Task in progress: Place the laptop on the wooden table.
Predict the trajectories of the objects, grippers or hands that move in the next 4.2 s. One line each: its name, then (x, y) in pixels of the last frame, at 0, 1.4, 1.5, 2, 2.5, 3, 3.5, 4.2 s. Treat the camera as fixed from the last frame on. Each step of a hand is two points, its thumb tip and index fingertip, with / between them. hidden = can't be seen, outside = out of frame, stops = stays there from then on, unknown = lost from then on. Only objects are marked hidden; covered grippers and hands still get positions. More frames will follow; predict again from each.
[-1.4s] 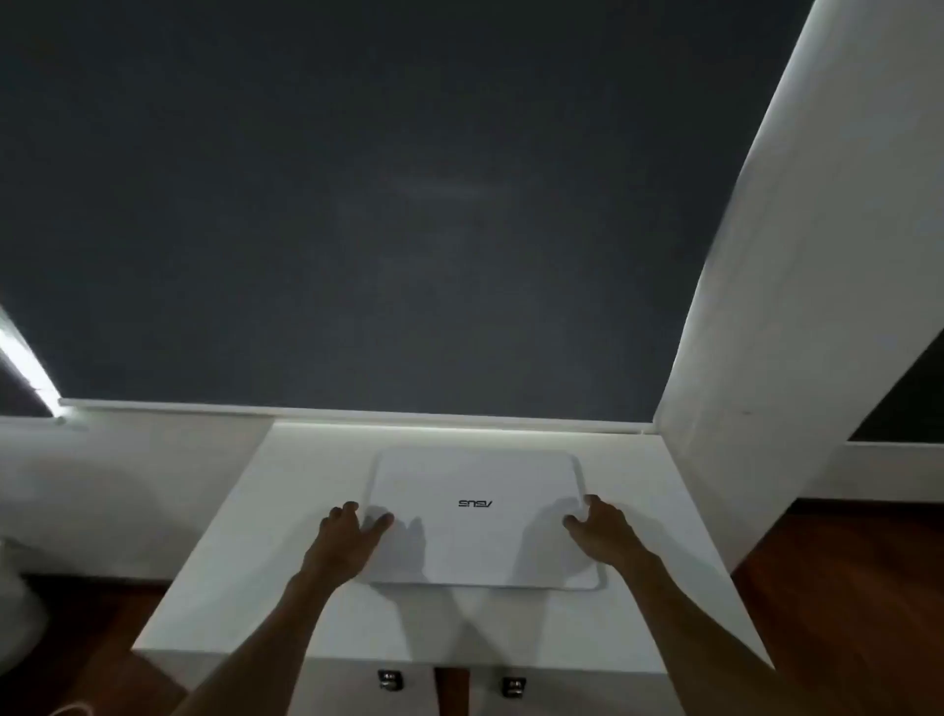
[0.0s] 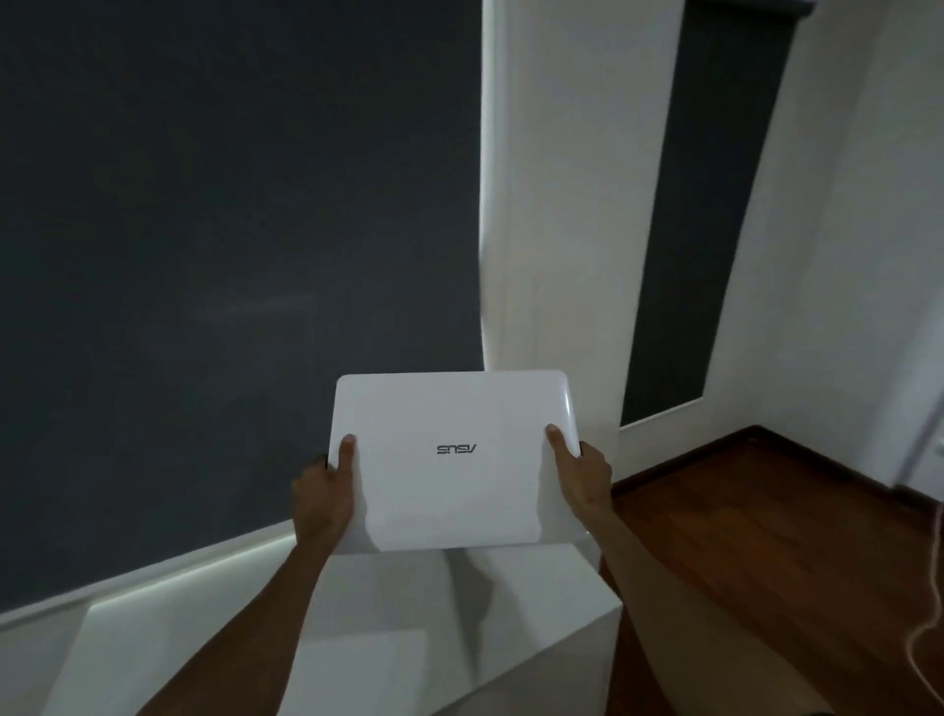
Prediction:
white ASUS laptop: (454, 458) outside outside outside outside outside outside outside
left hand: (347, 436)/(343, 463) outside outside outside outside outside outside outside
right hand: (552, 429)/(555, 458) outside outside outside outside outside outside outside

